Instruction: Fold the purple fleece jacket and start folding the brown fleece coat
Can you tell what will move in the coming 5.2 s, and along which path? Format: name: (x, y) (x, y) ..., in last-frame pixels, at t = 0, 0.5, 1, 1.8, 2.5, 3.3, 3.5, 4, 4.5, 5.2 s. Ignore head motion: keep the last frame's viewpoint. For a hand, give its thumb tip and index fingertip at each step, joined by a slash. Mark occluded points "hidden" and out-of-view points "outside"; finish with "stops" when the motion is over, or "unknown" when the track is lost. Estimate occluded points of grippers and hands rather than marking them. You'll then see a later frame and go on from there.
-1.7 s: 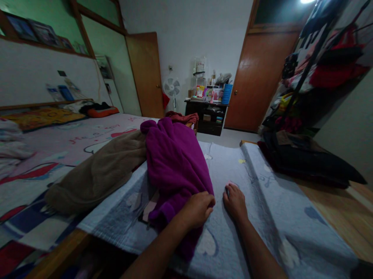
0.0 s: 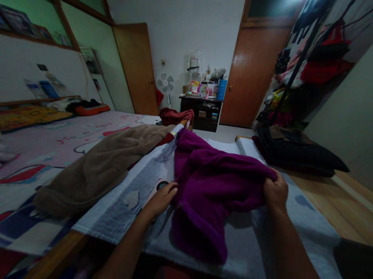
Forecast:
purple fleece jacket: (209, 186) (214, 194) (210, 189) (211, 188) (211, 186) (215, 186) (216, 184) (211, 181) (216, 172) (230, 177)
left hand: (176, 188)/(180, 185) (185, 201)/(185, 181) (170, 181)/(171, 169) (163, 194)/(173, 175) (161, 193)/(175, 174) (187, 182)/(189, 175) (193, 181)/(191, 175) (186, 174)/(183, 168) (202, 165)/(196, 150) (215, 173)/(229, 162)
right hand: (266, 175)/(266, 168) (235, 184)/(236, 171) (239, 172)/(236, 168) (219, 173)/(218, 171) (231, 173)/(232, 164) (246, 201)/(234, 194) (247, 193)/(236, 185) (234, 187)/(231, 167) (231, 179)/(230, 175) (248, 177)/(242, 167)

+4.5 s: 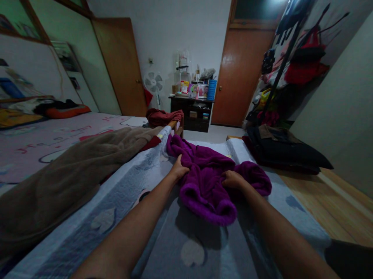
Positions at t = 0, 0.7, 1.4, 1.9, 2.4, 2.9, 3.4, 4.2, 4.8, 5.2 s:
purple fleece jacket: (207, 177) (220, 184) (205, 179) (206, 175) (208, 184) (200, 178) (198, 189) (192, 186) (196, 190) (195, 189)
left hand: (191, 170)/(184, 154) (204, 181)/(218, 169) (181, 181)/(182, 160) (190, 180)/(195, 169) (195, 180)/(192, 162) unknown
right hand: (223, 184)/(221, 179) (240, 182)/(233, 171) (222, 179)/(225, 159) (219, 175)/(219, 171) (226, 176)/(223, 171) (235, 178)/(237, 172) (249, 194)/(265, 183) (197, 201)/(191, 199) (233, 183)/(231, 175) unknown

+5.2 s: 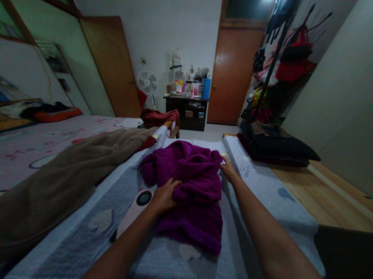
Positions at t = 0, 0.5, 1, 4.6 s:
purple fleece jacket: (191, 186) (190, 184) (191, 185) (201, 162)
left hand: (183, 203)/(183, 183) (178, 198)/(177, 182) (178, 197)/(177, 182) (169, 154)/(170, 151)

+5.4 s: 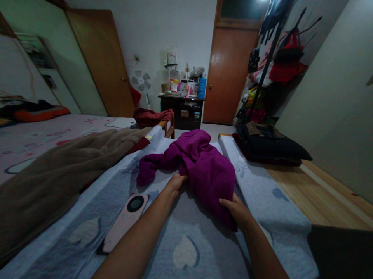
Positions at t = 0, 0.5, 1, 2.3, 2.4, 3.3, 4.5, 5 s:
purple fleece jacket: (203, 170) (192, 181) (190, 186) (177, 184) (178, 185) (175, 173) (189, 187) (187, 200)
left hand: (191, 178)/(190, 175) (163, 157)/(163, 153) (165, 220)/(169, 194) (194, 224)/(200, 203) (190, 213)/(196, 202) (167, 187)/(170, 184) (168, 207)/(172, 200) (172, 216)/(172, 205)
right hand: (220, 199)/(220, 182) (229, 190)/(222, 185) (212, 213)/(211, 196) (211, 211)/(209, 205) (212, 211)/(210, 205) (194, 185)/(198, 183) (244, 214)/(234, 200) (252, 243)/(244, 245)

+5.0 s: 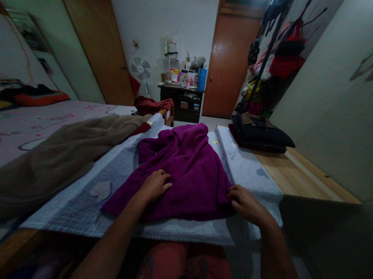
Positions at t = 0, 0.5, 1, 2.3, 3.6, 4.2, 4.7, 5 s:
left hand: (171, 184)/(171, 178) (159, 167)/(152, 156) (139, 150)/(140, 149) (153, 191)/(161, 189) (146, 170)/(139, 159) (129, 154)/(130, 155) (170, 182)/(173, 179) (174, 205)/(184, 203)
right hand: (233, 202)/(227, 203) (203, 192)/(199, 180) (199, 199)/(198, 185) (245, 201)/(236, 193) (228, 173)/(227, 175) (236, 179)/(238, 174) (225, 183)/(223, 172) (202, 188)/(202, 182)

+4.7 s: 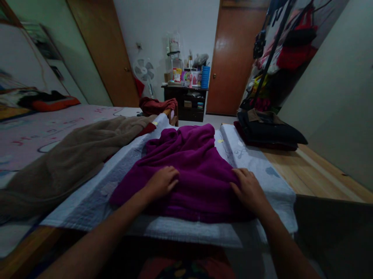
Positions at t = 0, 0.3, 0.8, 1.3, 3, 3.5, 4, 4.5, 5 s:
purple fleece jacket: (186, 172) (186, 172) (185, 173) (186, 174) (185, 166) (184, 159) (184, 163) (189, 159) (190, 163)
left hand: (176, 181)/(179, 179) (181, 204)/(191, 202) (175, 208)/(178, 210) (189, 166)/(193, 164) (190, 150)/(190, 147) (186, 139)/(178, 133) (176, 138)/(177, 136) (185, 139)/(182, 134) (187, 145)/(187, 137)
right hand: (232, 182)/(230, 171) (209, 187)/(209, 181) (208, 195)/(208, 183) (206, 176)/(207, 167) (208, 140)/(208, 136) (192, 147)/(183, 145) (196, 140)/(199, 134) (220, 132)/(221, 128) (214, 136)/(218, 130)

